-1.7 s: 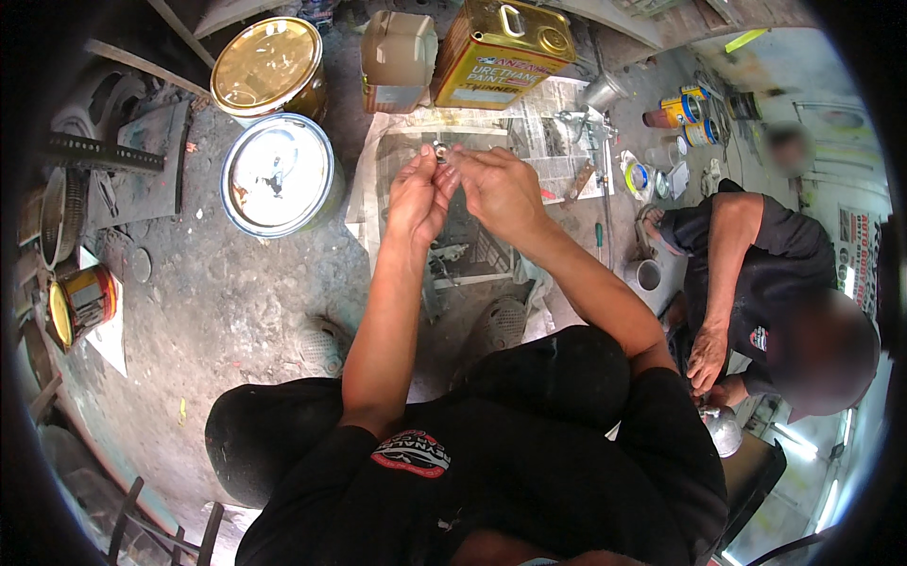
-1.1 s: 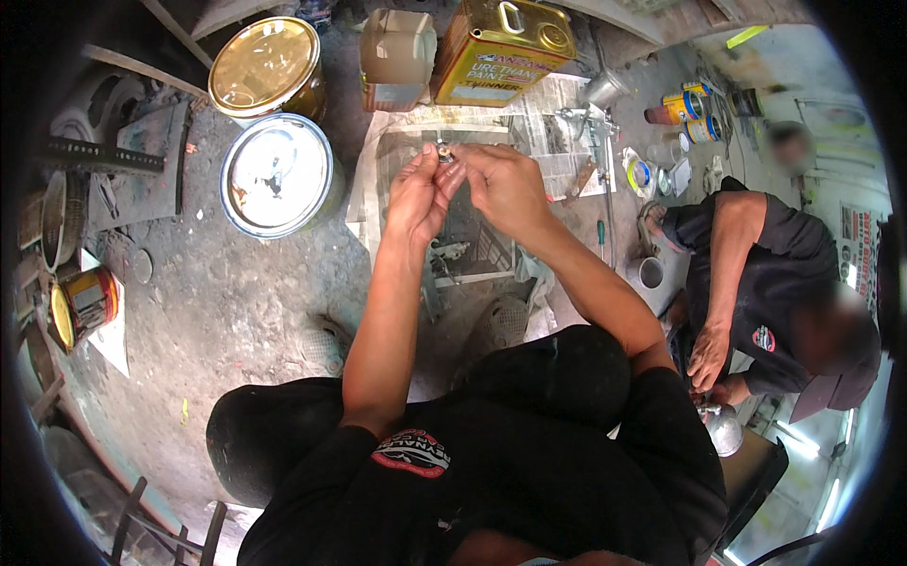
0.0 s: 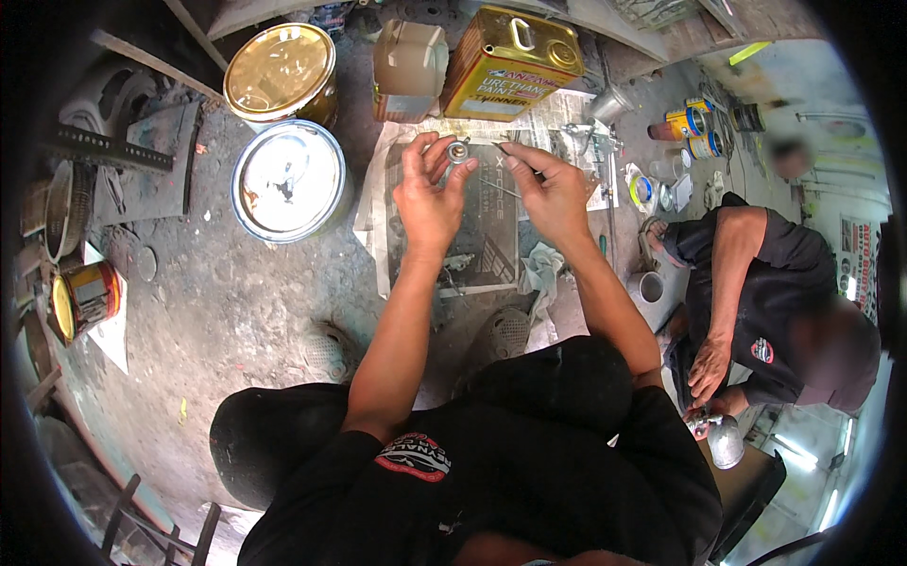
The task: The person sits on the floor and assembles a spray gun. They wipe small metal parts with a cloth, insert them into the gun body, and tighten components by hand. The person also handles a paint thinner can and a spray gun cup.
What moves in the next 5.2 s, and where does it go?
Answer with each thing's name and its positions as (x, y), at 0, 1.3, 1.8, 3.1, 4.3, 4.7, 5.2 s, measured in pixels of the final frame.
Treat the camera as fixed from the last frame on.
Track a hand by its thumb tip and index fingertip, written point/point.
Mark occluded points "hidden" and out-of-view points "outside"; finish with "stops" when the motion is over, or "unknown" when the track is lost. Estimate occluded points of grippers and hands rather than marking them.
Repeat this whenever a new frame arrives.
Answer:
small round metal spray gun nozzle: (458, 150) (452, 164) stops
thin metal cleaning pick: (499, 147) (466, 163) (465, 165) (487, 173) stops
left hand: (470, 160)/(437, 135) (435, 160)/(447, 164) (434, 162)/(450, 168) stops
right hand: (511, 163)/(506, 147) (481, 182)/(469, 169) (482, 187)/(469, 174) (471, 169)/(478, 170) (467, 170)/(473, 166) stops

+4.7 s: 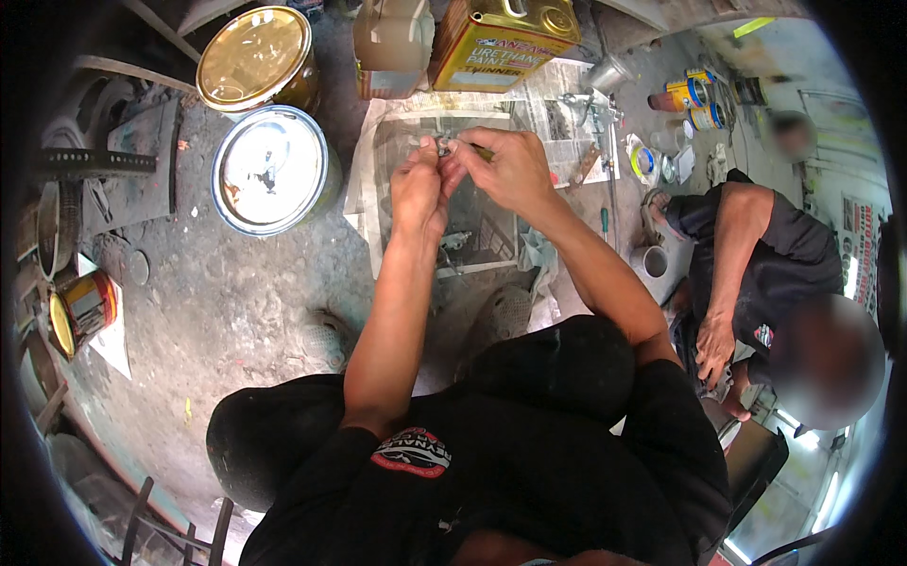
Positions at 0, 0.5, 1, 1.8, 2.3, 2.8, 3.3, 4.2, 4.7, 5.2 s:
small round metal spray gun nozzle: (444, 146) (444, 147) (443, 142) (439, 142) (425, 139) hidden hidden (495, 192) stops
thin metal cleaning pick: (479, 149) (479, 146) (471, 134) (454, 144) (484, 114) (586, 144) (601, 170) (514, 194) stops
left hand: (426, 141)/(446, 148) (428, 140)/(446, 144) (423, 138)/(447, 143) (419, 141)/(438, 144) (404, 131)/(425, 135) (390, 35)/(382, 36) (383, 19)/(372, 17) (487, 188)/(497, 193) stops
right hand: (459, 146)/(462, 141) (459, 145)/(463, 141) (465, 141)/(462, 129) (470, 163)/(454, 145) (498, 133)/(490, 118) (595, 158)/(592, 144) (609, 184)/(607, 171) (523, 207)/(518, 195) stops

